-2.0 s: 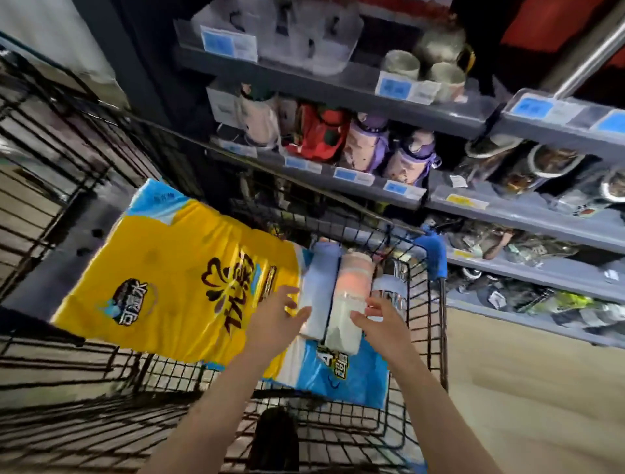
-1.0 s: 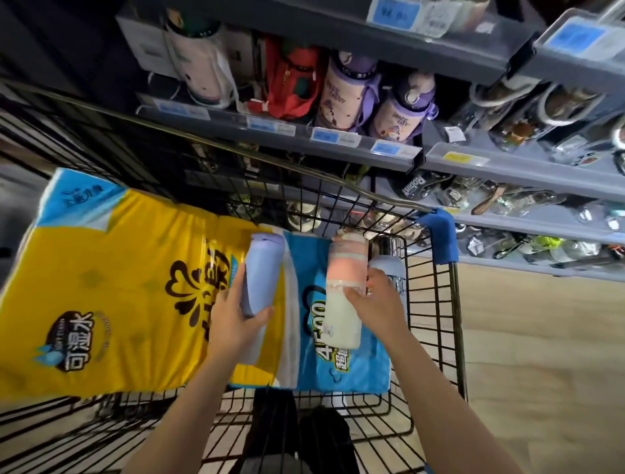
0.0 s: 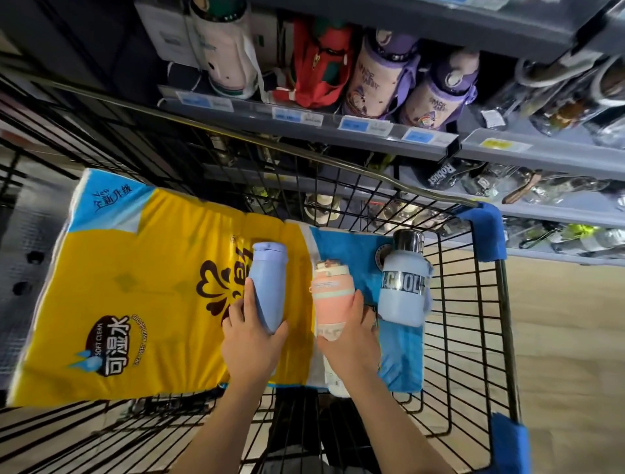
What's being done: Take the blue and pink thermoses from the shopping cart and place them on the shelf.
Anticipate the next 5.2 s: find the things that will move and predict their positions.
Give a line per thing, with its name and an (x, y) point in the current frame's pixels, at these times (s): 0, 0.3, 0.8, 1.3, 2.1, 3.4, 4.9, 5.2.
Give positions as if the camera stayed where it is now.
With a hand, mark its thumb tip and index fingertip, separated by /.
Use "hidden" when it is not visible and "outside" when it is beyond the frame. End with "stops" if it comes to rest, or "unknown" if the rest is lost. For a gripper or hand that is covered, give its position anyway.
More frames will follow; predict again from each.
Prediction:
blue-to-white gradient thermos: (267, 301) (267, 302) (369, 314) outside outside outside outside outside
pink and cream thermos: (336, 323) (338, 323) (486, 345) outside outside outside outside outside
left hand: (288, 324)/(248, 284) (288, 320)/(247, 282) (402, 348)/(333, 272) outside outside outside outside outside
right hand: (313, 335)/(361, 291) (315, 338)/(358, 293) (455, 383)/(533, 321) outside outside outside outside outside

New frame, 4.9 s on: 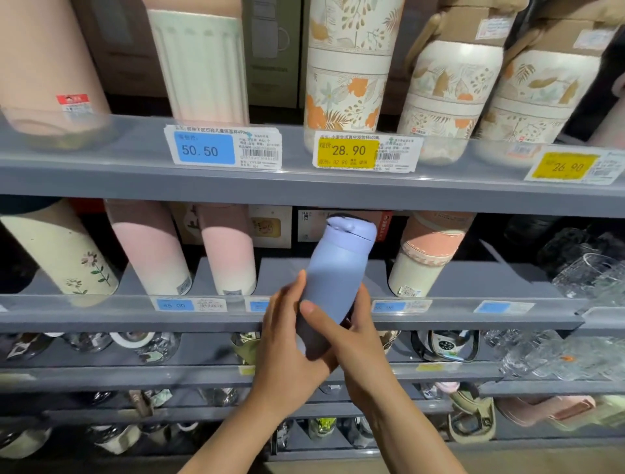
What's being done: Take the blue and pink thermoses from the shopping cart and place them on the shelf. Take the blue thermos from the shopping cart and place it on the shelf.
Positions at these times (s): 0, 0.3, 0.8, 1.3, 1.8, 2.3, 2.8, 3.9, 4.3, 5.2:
blue-to-white gradient thermos: (332, 288) (322, 285) (326, 260) (330, 260) (322, 248) stops
left hand: (341, 349)/(306, 270) (303, 322)/(280, 259) (263, 323)/(265, 295) (286, 329)/(265, 299) (285, 326)/(266, 299) (269, 333)/(263, 300) (260, 322)/(265, 293) outside unknown
right hand: (297, 313)/(327, 274) (294, 300)/(321, 258) (313, 254)/(337, 233) (322, 253)/(342, 226) (302, 256)/(337, 236) (305, 261)/(331, 240) (323, 275)/(363, 244) outside outside outside

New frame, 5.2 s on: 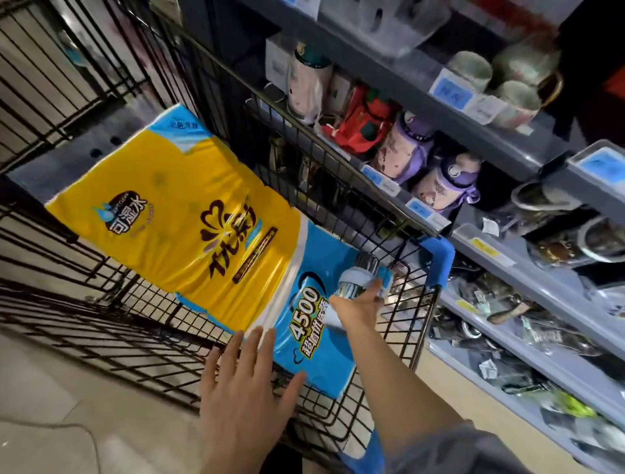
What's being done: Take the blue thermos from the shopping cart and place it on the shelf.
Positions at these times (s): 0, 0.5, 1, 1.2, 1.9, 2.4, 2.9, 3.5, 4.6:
light blue thermos with silver cap: (353, 286) (346, 296) (399, 318) outside hidden hidden outside outside outside
left hand: (299, 376)/(264, 342) (305, 366)/(280, 331) (332, 367)/(309, 332) outside/(553, 380) unknown
right hand: (333, 301)/(378, 281) (326, 312)/(368, 282) (380, 342)/(418, 286) (573, 469)/(620, 372) unknown

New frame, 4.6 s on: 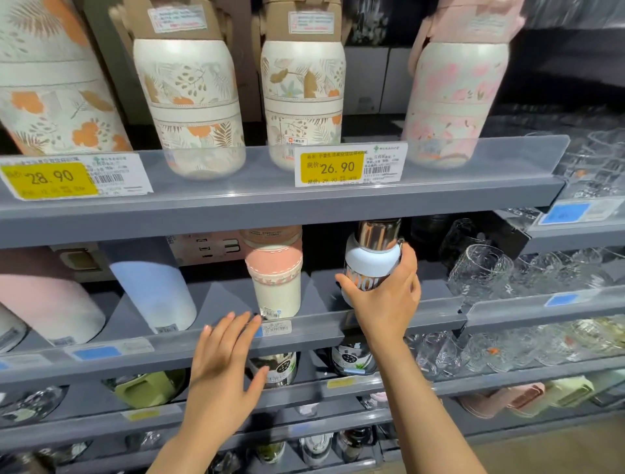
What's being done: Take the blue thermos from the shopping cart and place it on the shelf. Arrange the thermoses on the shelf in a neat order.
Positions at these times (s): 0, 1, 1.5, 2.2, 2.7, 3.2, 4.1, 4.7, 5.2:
light blue thermos with silver cap: (370, 264) (227, 402) hidden hidden hidden hidden hidden hidden hidden
left hand: (266, 368)/(256, 322) outside unknown
right hand: (337, 276)/(401, 244) outside unknown

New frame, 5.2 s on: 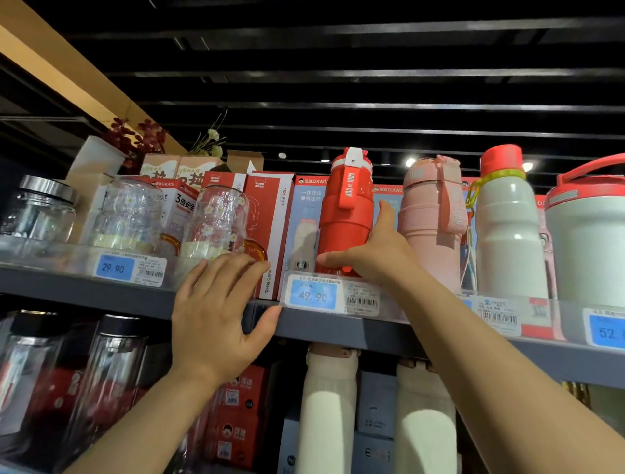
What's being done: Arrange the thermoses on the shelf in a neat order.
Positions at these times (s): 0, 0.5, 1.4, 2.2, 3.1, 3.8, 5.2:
left hand: (272, 298)/(263, 268) (271, 297)/(262, 267) (270, 297)/(262, 266) (270, 296)/(262, 264) (270, 295)/(261, 265) (266, 296)/(259, 266) (340, 298)/(328, 270)
right hand: (318, 257)/(374, 201) (324, 256)/(377, 208) (332, 247)/(371, 209) (311, 240)/(363, 199) (312, 250)/(359, 187) (424, 243)/(471, 203) (419, 261)/(467, 215)

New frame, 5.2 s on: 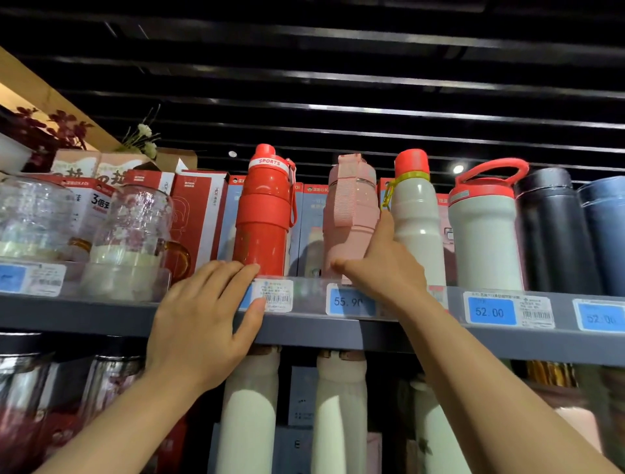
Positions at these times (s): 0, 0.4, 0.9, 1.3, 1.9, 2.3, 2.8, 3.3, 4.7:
right hand: (336, 256)/(380, 212) (327, 263)/(388, 208) (320, 261)/(390, 195) (322, 255)/(392, 190) (321, 255)/(382, 195) (340, 259)/(377, 199) (335, 265)/(370, 202) (315, 261)/(367, 202) (399, 261)/(446, 216)

